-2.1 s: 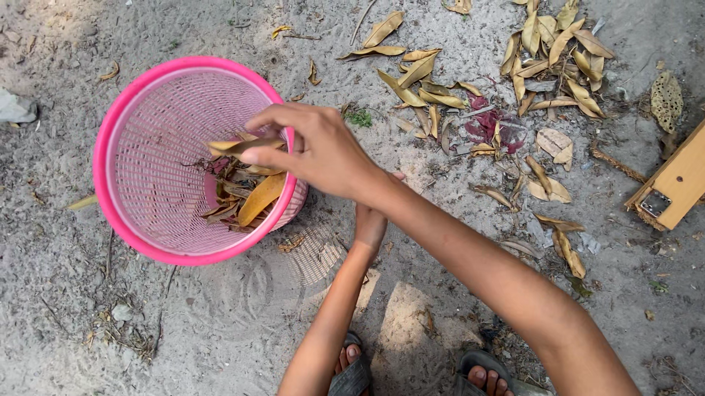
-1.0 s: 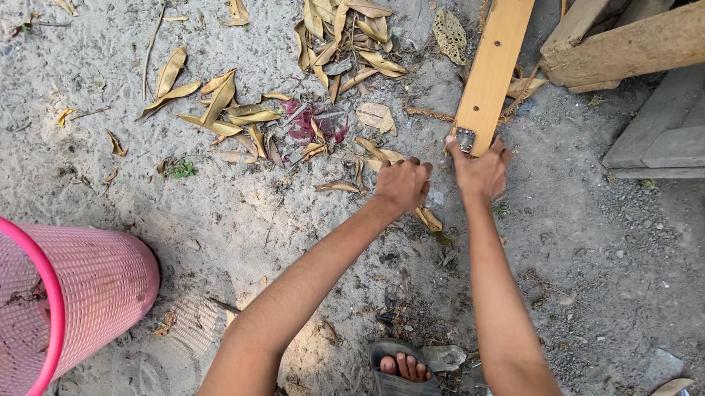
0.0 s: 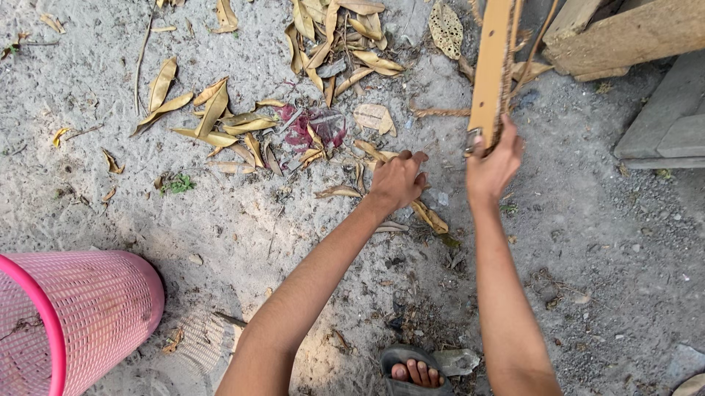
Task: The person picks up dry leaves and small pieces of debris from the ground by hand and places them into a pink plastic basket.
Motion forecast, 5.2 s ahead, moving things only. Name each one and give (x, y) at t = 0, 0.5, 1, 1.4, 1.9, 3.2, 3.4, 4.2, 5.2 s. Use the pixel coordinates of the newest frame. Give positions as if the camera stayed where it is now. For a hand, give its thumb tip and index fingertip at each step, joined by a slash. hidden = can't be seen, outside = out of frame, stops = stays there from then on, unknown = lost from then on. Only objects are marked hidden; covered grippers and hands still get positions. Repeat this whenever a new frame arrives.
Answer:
wooden plank with metal handle and rope: (495, 64) (449, 69) stops
curled yellow dry leaf: (431, 217) (431, 217) (404, 202) (320, 169) outside outside stops
narrow brown dry leaf: (398, 189) (398, 189) (398, 189) (398, 189) (398, 189) (386, 196) (386, 192) (40, 269) outside
left hand: (416, 179)/(421, 158) (381, 210)/(402, 186) (362, 221)/(379, 196) (332, 224)/(328, 219) (283, 245)/(281, 231) (323, 240)/(324, 229) (325, 241)/(326, 230) (266, 228)/(262, 218) (317, 221)/(316, 211)
right hand: (484, 142)/(506, 116) (436, 166)/(445, 164) (410, 205)/(411, 201) (329, 171)/(327, 165) outside (388, 209)/(385, 191) (394, 198)/(393, 187) (4, 247)/(32, 237) (379, 186)/(380, 178)

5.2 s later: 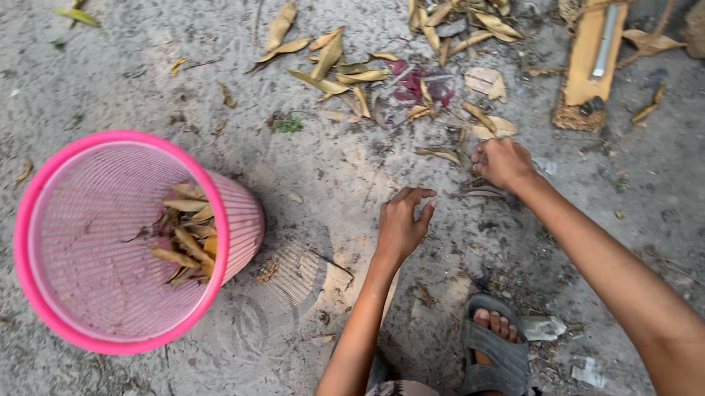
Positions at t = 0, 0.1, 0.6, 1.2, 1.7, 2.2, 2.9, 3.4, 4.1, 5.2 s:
thin grey dry leaf: (483, 194) (483, 194) (467, 194) (486, 173) (398, 137) (107, 230) hidden hidden hidden hidden
curved brown dry leaf: (439, 153) (439, 153) (439, 153) (439, 153) hidden hidden (423, 154) (421, 164) (170, 167) (191, 185)
left hand: (434, 203)/(432, 193) (442, 208)/(442, 199) (447, 218)/(448, 208) (439, 223)/(438, 216) (410, 218)/(410, 208) (343, 218)/(333, 204) (397, 209)/(396, 199) (402, 218)/(401, 209) (362, 213)/(354, 201) (349, 194)/(346, 181)
right hand: (478, 171)/(479, 162) (478, 186)/(478, 177) (473, 206)/(472, 188) (480, 179)/(482, 173) (384, 145)/(392, 137) (160, 190)/(105, 186) (433, 142)/(433, 137) (439, 169)/(440, 164) (210, 166)/(210, 162) (379, 122)/(379, 118)

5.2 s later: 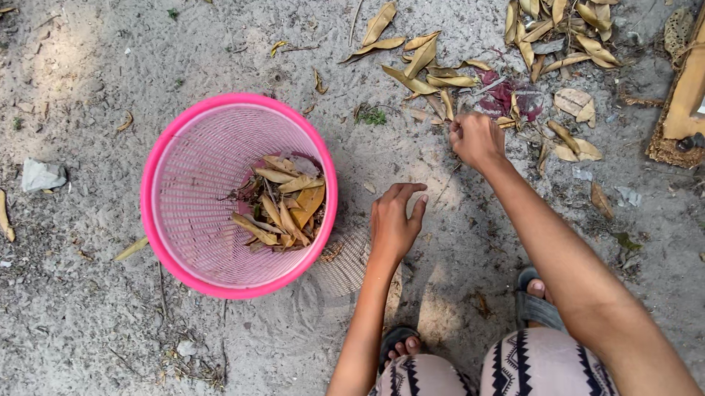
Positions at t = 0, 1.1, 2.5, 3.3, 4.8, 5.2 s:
small green weed: (374, 116) (374, 116) (374, 116) (394, 89) (279, 198) (279, 198)
left hand: (424, 199)/(423, 186) (435, 201)/(441, 193) (415, 181)/(409, 169) (409, 178)/(405, 171) (421, 169)/(415, 158) (407, 173)/(403, 166)
right hand: (454, 135)/(455, 132) (493, 141)/(502, 131) (352, 82)/(352, 79) (392, 95)/(395, 90) (289, 131)/(279, 121) (374, 92)/(368, 87)

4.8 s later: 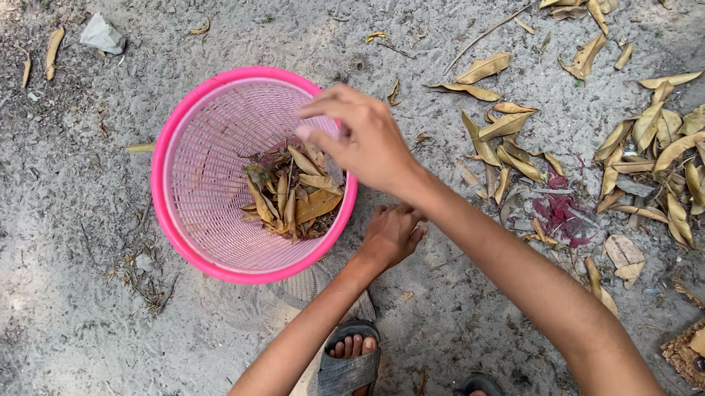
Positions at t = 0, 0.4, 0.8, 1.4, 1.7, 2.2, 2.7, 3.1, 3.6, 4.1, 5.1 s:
small brown debris scrap: (423, 137) (423, 137) (419, 146) (293, 124) hidden hidden hidden hidden hidden hidden hidden
long yellow-green leaf: (479, 141) (479, 141) (479, 141) (479, 141) (479, 141) (456, 155) (464, 138) (308, 177) (274, 214) stops
broad tan dry leaf: (504, 125) (504, 125) (504, 125) (504, 125) (504, 125) (504, 125) (504, 125) (504, 125) (504, 125) (489, 124) (381, 60)
left hand: (420, 232)/(421, 219) (405, 229)/(406, 219) (400, 234)/(400, 223) (415, 234)/(417, 221) (429, 230)/(433, 219) (430, 237)/(431, 228) (425, 234)/(427, 224) (425, 230)/(427, 221) (434, 232)/(436, 224) (441, 224)/(442, 217) (441, 228)/(443, 213)
right hand: (304, 132)/(301, 115) (423, 130)/(420, 122) (428, 148)/(427, 145) (304, 126)/(298, 122) (375, 109)/(369, 102) (460, 185)/(456, 174) (475, 165)/(472, 160) (326, 145)/(314, 142) (412, 106)/(405, 92) (489, 153)/(487, 136) (398, 123)/(375, 103)

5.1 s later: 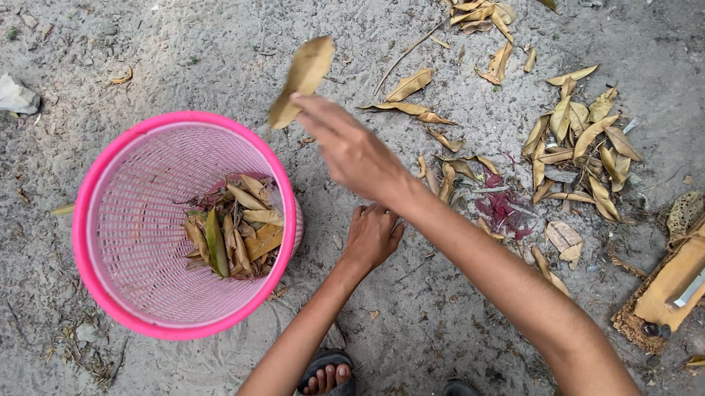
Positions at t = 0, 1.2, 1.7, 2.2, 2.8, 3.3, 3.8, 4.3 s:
broad tan dry leaf: (302, 79) (262, 245) stops
slender olive dry leaf: (447, 181) (447, 181) (435, 195) (434, 174) (183, 237) (238, 264) stops
small tan dry leaf: hidden hidden hidden (447, 203) (447, 203) (441, 193) (437, 187) (433, 163)
left hand: (400, 227)/(399, 213) (410, 234)/(412, 226) (407, 234)/(408, 226) (404, 234)/(404, 225) (385, 235)/(385, 222) (382, 223)/(382, 219) (385, 233)/(388, 231) (383, 235)/(387, 231)
right hand: (330, 135)/(303, 121) (445, 196)/(437, 171) (438, 189)/(435, 181) (435, 173)/(427, 169) (211, 234)/(202, 232) (363, 128)/(363, 124) (441, 199)/(449, 191) (444, 173)/(442, 167)

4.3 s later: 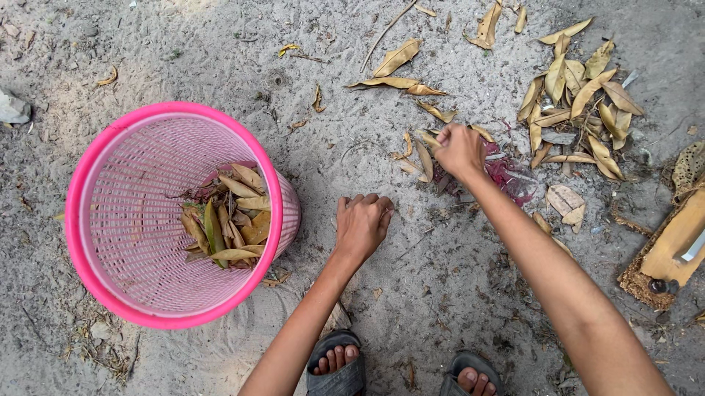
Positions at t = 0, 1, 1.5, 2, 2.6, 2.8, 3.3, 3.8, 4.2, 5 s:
small tan dry leaf: (432, 140) (246, 180) stops
grey-brown dry leaf: (425, 161) (429, 159) (430, 159) (412, 152) (225, 157) hidden hidden hidden hidden hidden
dark olive curled leaf: (454, 135) (454, 135) (454, 135) (454, 135) (454, 135) (454, 135) (454, 135) (453, 130) (456, 113) (367, 81)
left hand: (385, 215)/(389, 210) (383, 213)/(385, 208) (389, 218)/(391, 212) (394, 217)/(394, 211) (397, 207)/(392, 202) (399, 217)/(393, 205) (398, 211)/(400, 207) (396, 214)/(400, 211) stops
right hand: (443, 149)/(442, 143) (321, 96)/(321, 85) (437, 155)/(449, 156) (433, 170)/(435, 167) (267, 169)/(269, 170) (243, 217)/(253, 199) (394, 93)/(398, 97) (461, 159)/(452, 147) (471, 143)/(465, 136) (369, 106)/(371, 90)

